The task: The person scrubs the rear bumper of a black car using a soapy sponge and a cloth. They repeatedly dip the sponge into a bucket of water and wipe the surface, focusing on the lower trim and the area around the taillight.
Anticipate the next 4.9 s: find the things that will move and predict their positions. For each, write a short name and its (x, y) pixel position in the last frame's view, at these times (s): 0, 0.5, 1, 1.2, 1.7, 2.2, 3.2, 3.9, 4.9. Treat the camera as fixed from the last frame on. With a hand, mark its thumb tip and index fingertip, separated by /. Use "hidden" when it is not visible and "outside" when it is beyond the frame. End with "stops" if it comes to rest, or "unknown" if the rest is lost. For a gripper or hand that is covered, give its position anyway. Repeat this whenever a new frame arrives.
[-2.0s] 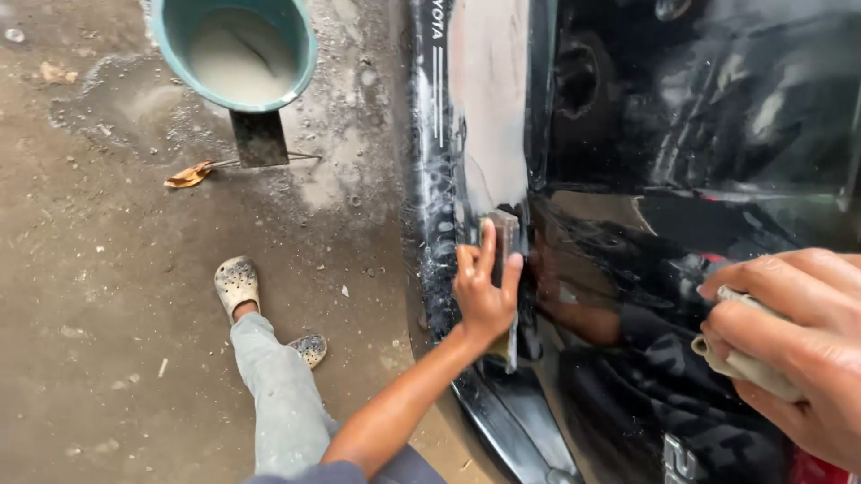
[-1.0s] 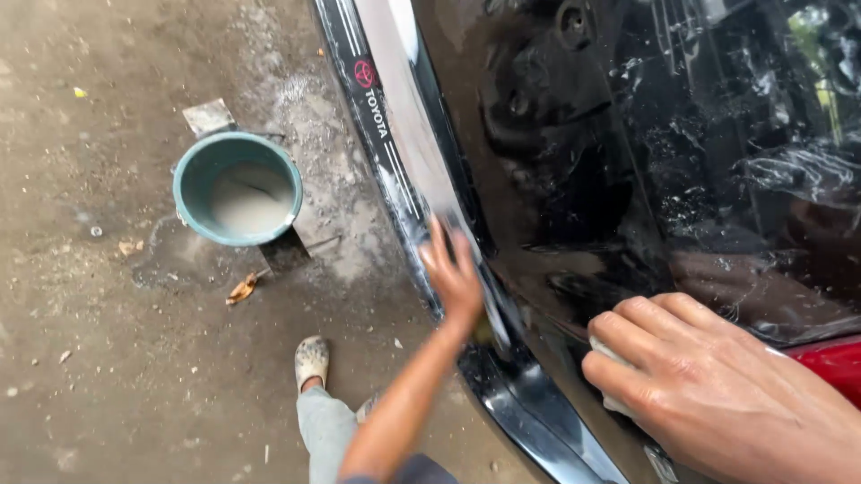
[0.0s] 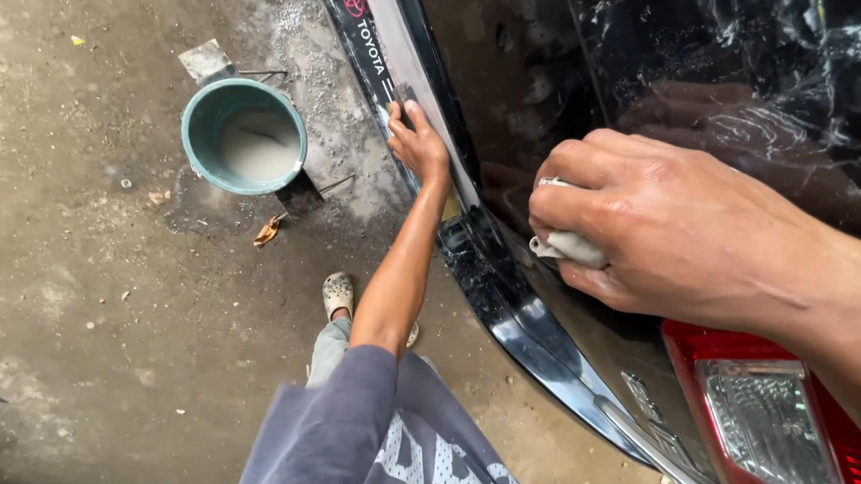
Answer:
long sanding block wrapped in sandpaper: (433, 155) (451, 196) (490, 235) (434, 161) (441, 187) (494, 256) (478, 245) (492, 243) (409, 58)
small grey-white cloth: (568, 242) (567, 246) (567, 241) (566, 241) (565, 240) (572, 236) (580, 237) (570, 232) (477, 59)
left hand: (421, 121)/(402, 120) (437, 155)/(421, 149) (468, 186)/(445, 172) (422, 128)/(403, 123) (426, 147)/(409, 144) (465, 208)/(450, 200) (460, 214)/(446, 211) (460, 188)/(442, 182) outside
right hand: (571, 270)/(561, 230) (567, 269)/(558, 231) (569, 264)/(549, 223) (565, 269)/(552, 229) (564, 264)/(554, 225) (566, 265)/(556, 226) (564, 261)/(561, 233) (558, 254)/(553, 218) (494, 100)/(474, 30)

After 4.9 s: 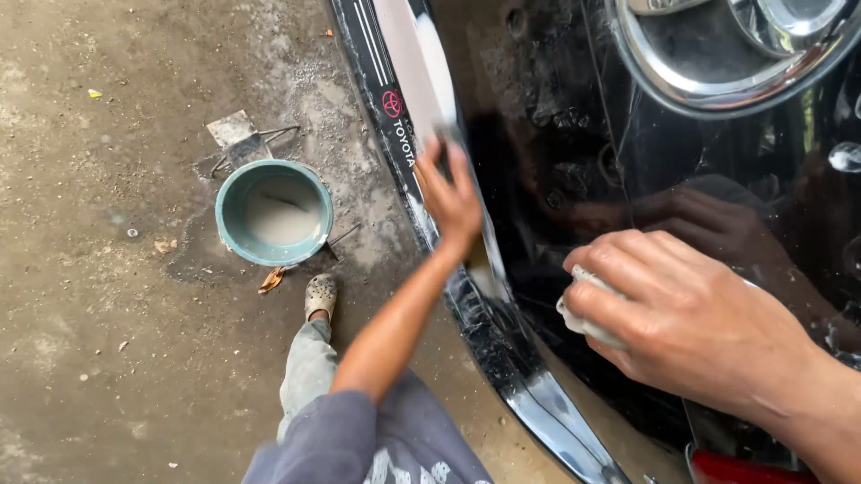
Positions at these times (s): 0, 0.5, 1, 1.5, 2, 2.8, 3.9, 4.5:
long sanding block wrapped in sandpaper: (470, 202) (438, 174) (432, 180) (450, 214) (458, 219) (434, 168) (465, 228) (431, 173)
small grey-white cloth: (587, 312) (584, 314) (580, 313) (582, 300) (569, 298) (567, 269) (570, 287) (572, 285)
left hand: (458, 155)/(436, 144) (429, 142)/(413, 137) (420, 145)/(405, 143) (438, 175)/(420, 170) (447, 172)/(426, 166) (422, 138)/(406, 138) (446, 167)/(430, 159) (420, 141)/(407, 137)
right hand: (597, 339)/(590, 300) (587, 342)/(579, 304) (582, 336)/(574, 300) (581, 335)/(562, 286) (586, 319)/(586, 309) (592, 312)/(580, 291) (601, 313)/(576, 290) (594, 313)/(573, 289)

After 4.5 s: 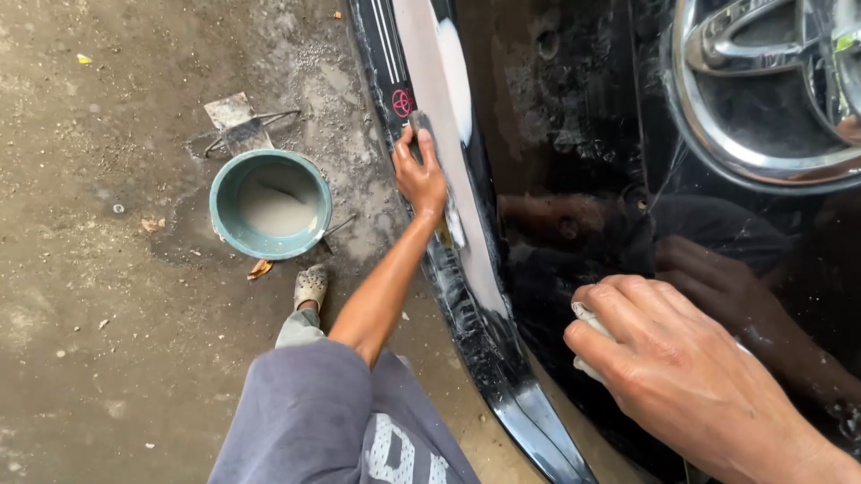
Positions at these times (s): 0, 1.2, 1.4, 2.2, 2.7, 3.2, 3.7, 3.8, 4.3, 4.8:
long sanding block wrapped in sandpaper: (439, 180) (439, 122) (456, 178) (443, 166) (474, 253) (502, 321) (518, 358) (485, 298) (472, 288) (461, 225)
small grey-white cloth: (589, 331) (593, 336) (594, 335) (589, 326) (586, 324) (591, 349) (597, 348) (599, 343) (598, 347) (594, 353)
left hand: (430, 147)/(417, 140) (426, 70)/(413, 68) (446, 120)/(429, 110) (432, 126)/(420, 124) (457, 200)/(440, 193) (482, 266)/(461, 252) (498, 308)/(480, 292) (473, 263)/(459, 255) (463, 257)/(449, 253) (452, 192)/(438, 186)
right hand: (609, 362)/(590, 335) (603, 378)/(594, 341) (609, 376)/(597, 344) (606, 354)/(590, 331) (601, 352)/(585, 333) (589, 367)/(582, 341) (602, 365)/(592, 340) (604, 360)/(592, 336) (600, 363)/(587, 342) (597, 366)/(586, 343)

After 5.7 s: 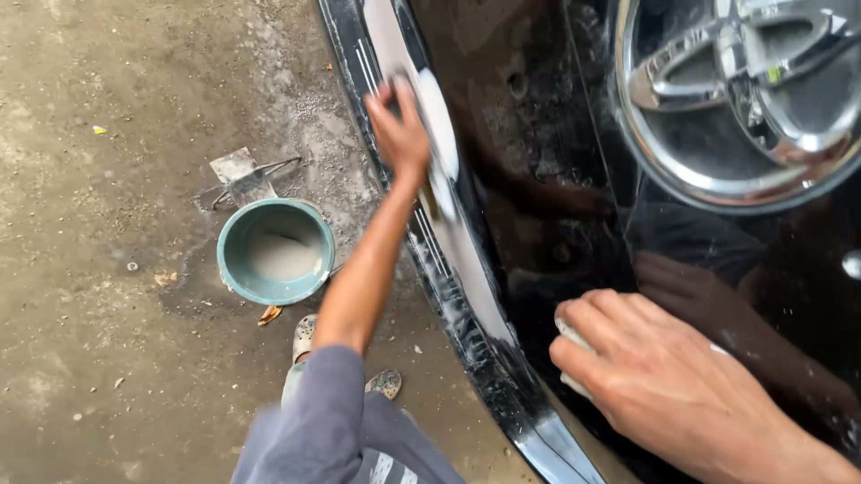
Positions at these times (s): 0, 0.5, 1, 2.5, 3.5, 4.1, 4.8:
long sanding block wrapped in sandpaper: (426, 148) (469, 264) (475, 270) (530, 389) (425, 158) (441, 202) (497, 340)
small grey-white cloth: (573, 343) (577, 337) (579, 340) (586, 352) (581, 333) (573, 334) (584, 366)
left hand: (405, 91)/(390, 94) (448, 211)/(430, 206) (444, 206)/(426, 198) (511, 345)/(489, 333) (414, 131)/(400, 134) (426, 164)/(408, 165) (466, 276)/(449, 278)

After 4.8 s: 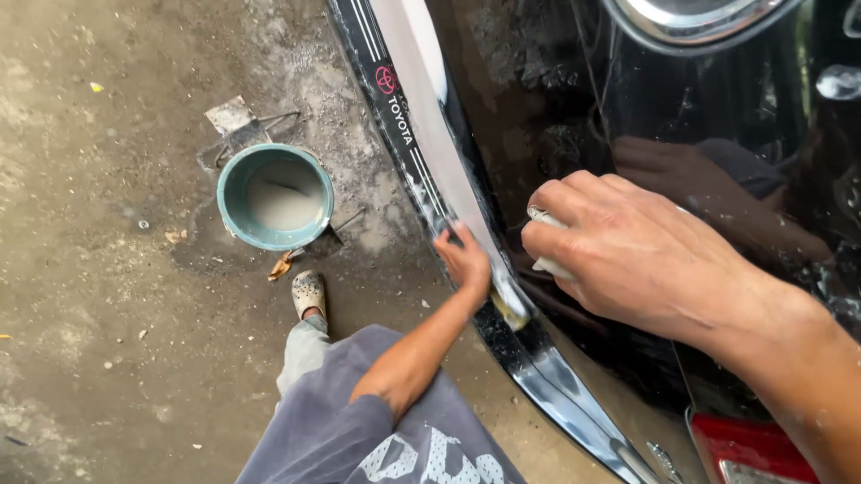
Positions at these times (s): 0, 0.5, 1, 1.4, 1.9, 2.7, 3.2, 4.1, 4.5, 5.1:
long sanding block wrapped in sandpaper: (490, 276) (496, 272) (488, 256) (483, 234) (469, 217) (127, 385) (100, 375) (157, 128) (172, 140) (185, 257)
small grey-white cloth: (549, 255) (548, 249) (545, 245) (553, 235) (564, 249) (214, 357) (139, 388) (203, 195) (225, 129) (300, 188)
left hand: (457, 211)/(442, 216) (463, 204)/(446, 203) (465, 200)/(445, 192) (462, 181)/(440, 168) (445, 162)/(429, 156) (103, 321)/(132, 320) (98, 318)/(127, 292) (187, 94)/(193, 118) (223, 134)/(221, 127) (282, 194)/(304, 203)
right hand: (561, 266)/(547, 243) (562, 261)/(545, 240) (561, 266)/(543, 243) (565, 265)/(547, 237) (560, 274)/(550, 249) (210, 332)/(217, 331) (113, 365)/(148, 333) (163, 114)/(214, 124) (213, 128)/(231, 155) (217, 262)/(218, 273)

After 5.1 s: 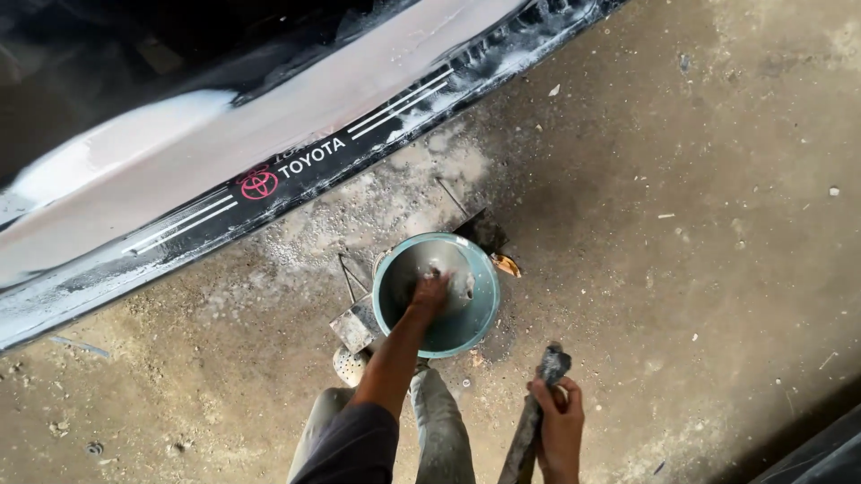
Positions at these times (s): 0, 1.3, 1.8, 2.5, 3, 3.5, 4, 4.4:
long sanding block wrapped in sandpaper: (534, 417) (370, 127) (354, 127) (309, 160) (353, 141) (309, 167) (192, 223) (255, 184)
small grey-white cloth: (436, 273) hidden outside outside hidden hidden hidden hidden
left hand: (445, 292)/(453, 268) outside outside outside outside unknown
right hand: (540, 385)/(550, 381) (377, 107)/(414, 101) (351, 118)/(406, 135) (340, 128)/(363, 132) (375, 112)/(378, 115) (315, 148)/(357, 155) (214, 187)/(300, 172) (270, 166)/(291, 162)

